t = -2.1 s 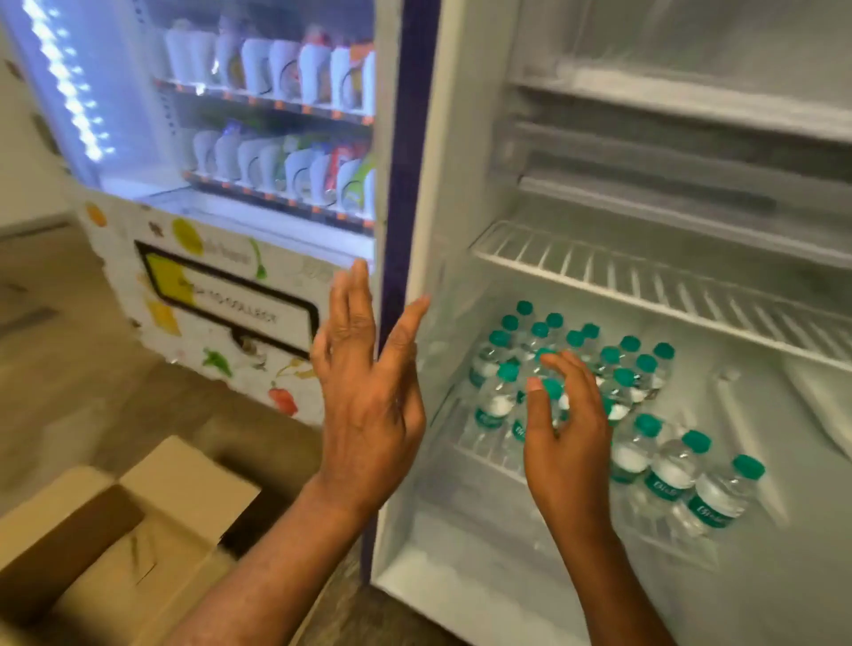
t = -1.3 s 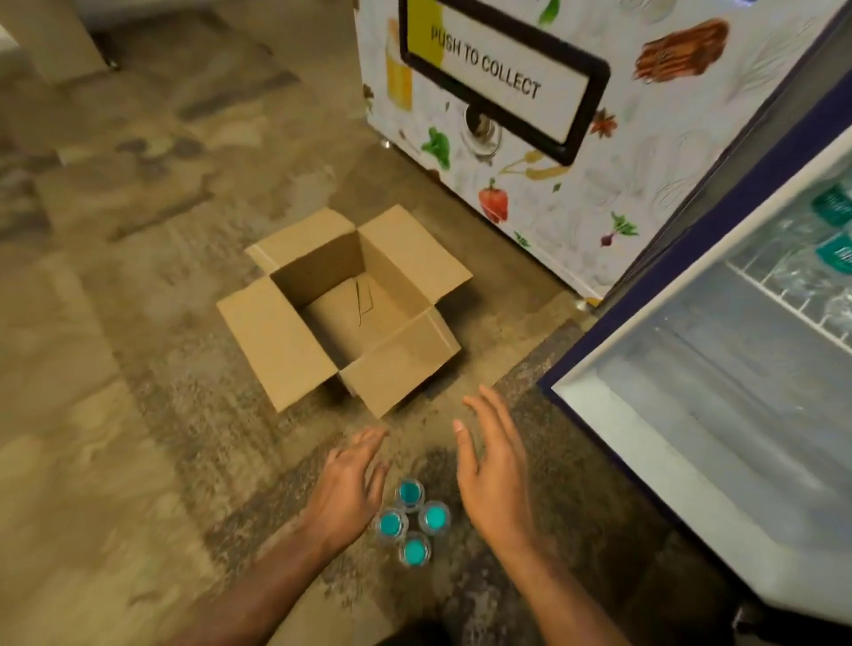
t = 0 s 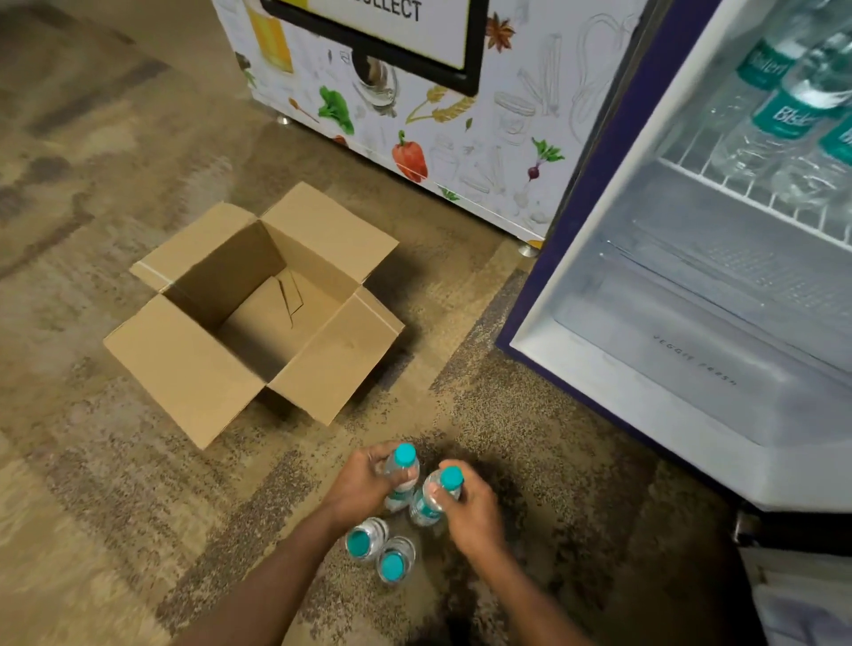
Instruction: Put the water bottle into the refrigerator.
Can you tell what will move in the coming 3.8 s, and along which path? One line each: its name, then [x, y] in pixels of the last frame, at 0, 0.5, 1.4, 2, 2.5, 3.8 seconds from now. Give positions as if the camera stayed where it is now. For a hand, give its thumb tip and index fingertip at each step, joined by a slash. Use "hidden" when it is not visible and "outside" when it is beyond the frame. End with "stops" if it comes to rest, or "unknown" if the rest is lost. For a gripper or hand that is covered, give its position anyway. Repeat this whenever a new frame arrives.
small water bottle with teal cap: [401, 478] [497, 382] hidden hidden hidden hidden
small water bottle with teal cap: [435, 497] [561, 417] hidden hidden outside outside
left hand: [415, 470]/[415, 448] [490, 357]/[486, 339] unknown
right hand: [431, 488]/[438, 466] [568, 390]/[578, 373] outside unknown

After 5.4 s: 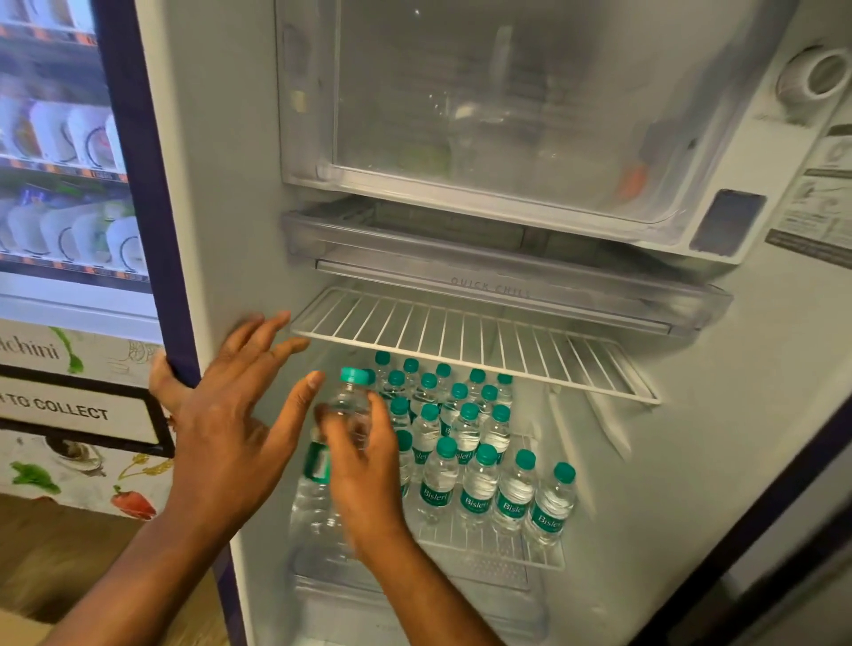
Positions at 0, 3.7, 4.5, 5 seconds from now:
small water bottle with teal cap: [333, 446] [516, 414] [477, 458] [477, 458]
left hand: [313, 380]/[303, 338] [237, 357]/[261, 324] [166, 589]/[164, 526] outside
right hand: [322, 409]/[336, 386] [520, 380]/[527, 389] [295, 553]/[312, 525] outside

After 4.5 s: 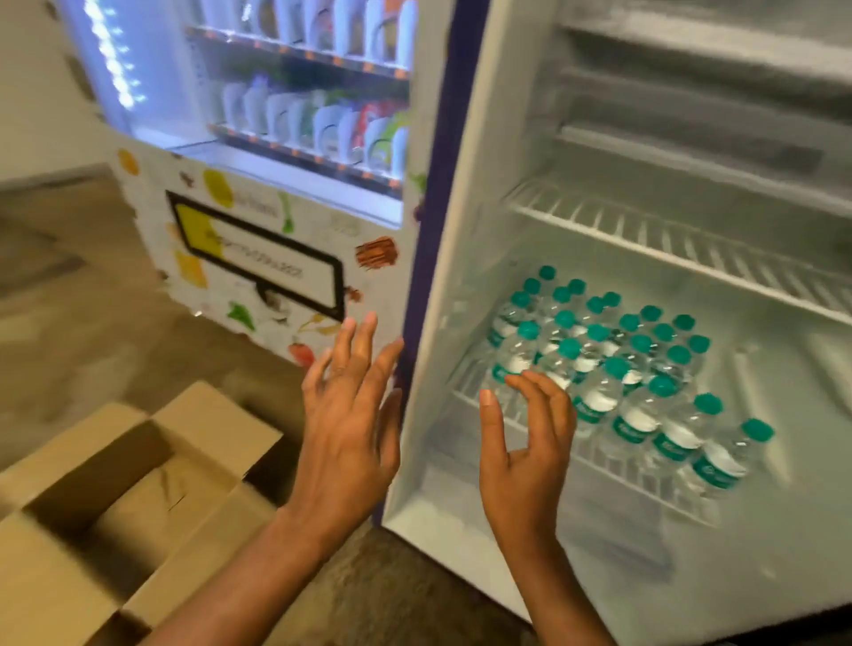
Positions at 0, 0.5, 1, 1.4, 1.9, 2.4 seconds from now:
small water bottle with teal cap: hidden outside outside outside outside [365, 520]
small water bottle with teal cap: hidden outside outside outside outside [438, 553]
left hand: [391, 389]/[394, 340] outside/[176, 613] outside outside outside/[271, 621] [380, 489]/[377, 461]
right hand: [491, 398]/[505, 381] [249, 614]/[274, 570] outside outside outside [460, 513]/[460, 501]

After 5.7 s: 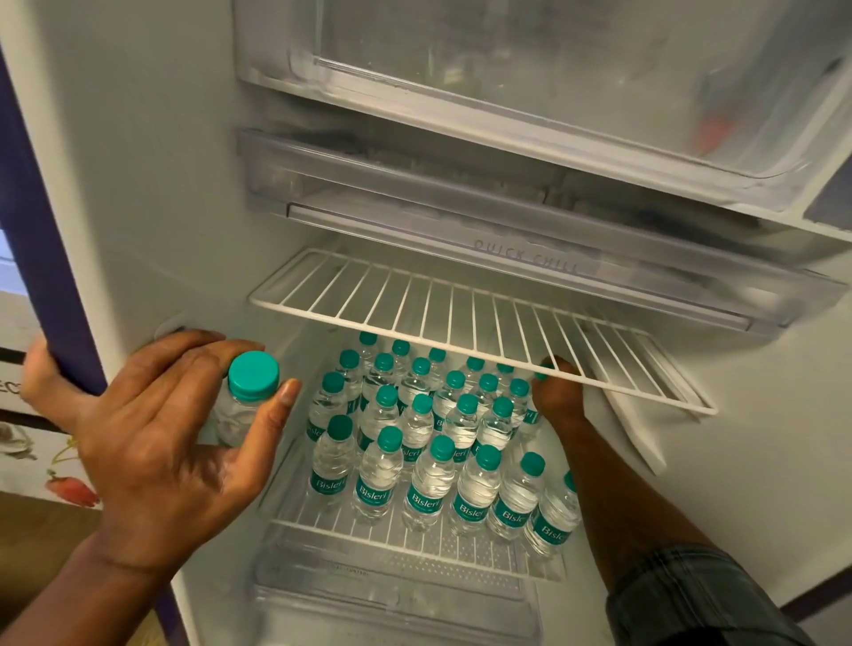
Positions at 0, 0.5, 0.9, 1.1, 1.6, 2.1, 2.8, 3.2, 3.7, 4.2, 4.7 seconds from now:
small water bottle with teal cap: [245, 410] [245, 406] [245, 407] [245, 407] [230, 427] [212, 520] [483, 481] [549, 412] [550, 409] [537, 426] [529, 435]
left hand: [285, 388]/[240, 353] [288, 386]/[238, 349] [286, 387]/[237, 350] [282, 381]/[246, 351] [280, 391]/[254, 370] [276, 380]/[243, 358] [181, 363]/[152, 277] [169, 363]/[146, 285] [166, 359]/[154, 287] stops
right hand: [537, 377]/[539, 374] [533, 381]/[536, 382] [536, 391]/[542, 375] [536, 385]/[543, 372] [347, 462]/[359, 400] [218, 478]/[240, 390] [489, 402]/[485, 405] [575, 363]/[584, 362] [556, 375]/[570, 364] [538, 395]/[548, 389] [522, 414]/[539, 405]

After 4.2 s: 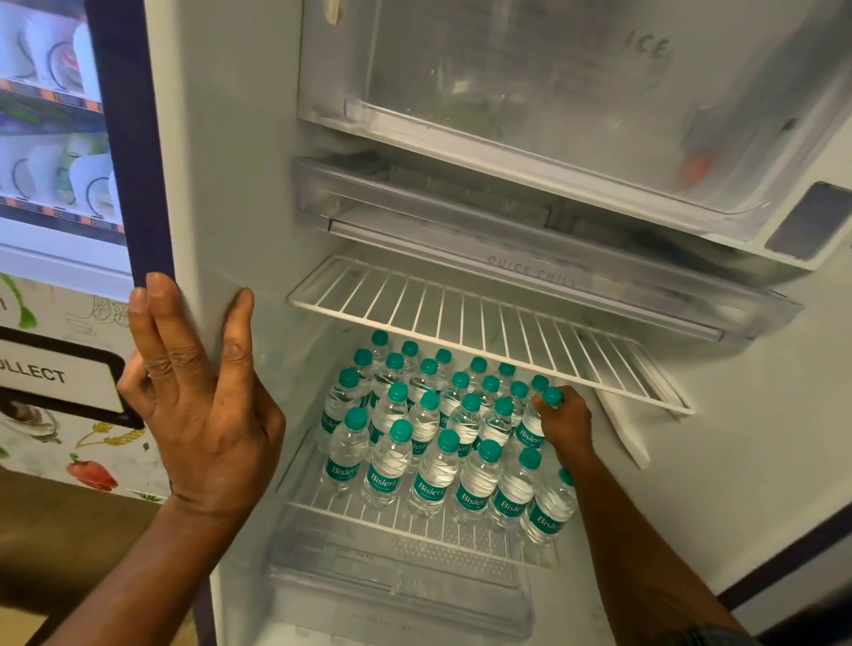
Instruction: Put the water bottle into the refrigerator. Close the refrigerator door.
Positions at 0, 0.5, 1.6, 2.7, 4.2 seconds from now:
small water bottle with teal cap: [535, 425] [527, 434] [528, 431] [567, 439] hidden
left hand: [226, 349]/[227, 288] [225, 351]/[228, 287] [231, 355]/[249, 290] [225, 367]/[259, 299] [276, 186]/[194, 11]
right hand: [537, 396]/[546, 392] [521, 414]/[537, 406] [523, 400]/[542, 392] [495, 433]/[501, 416] unknown

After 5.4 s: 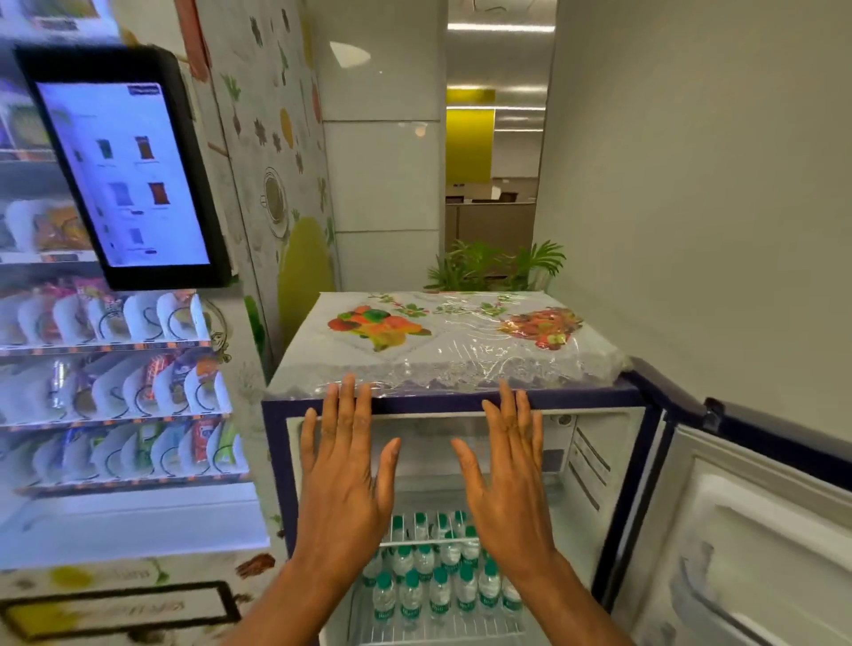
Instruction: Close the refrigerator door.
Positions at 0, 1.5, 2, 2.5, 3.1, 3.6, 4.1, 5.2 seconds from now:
purple refrigerator door: [752, 539] [752, 539] [752, 539] [752, 539] [752, 539] outside outside [517, 594]
left hand: [391, 441]/[360, 383] outside outside unknown

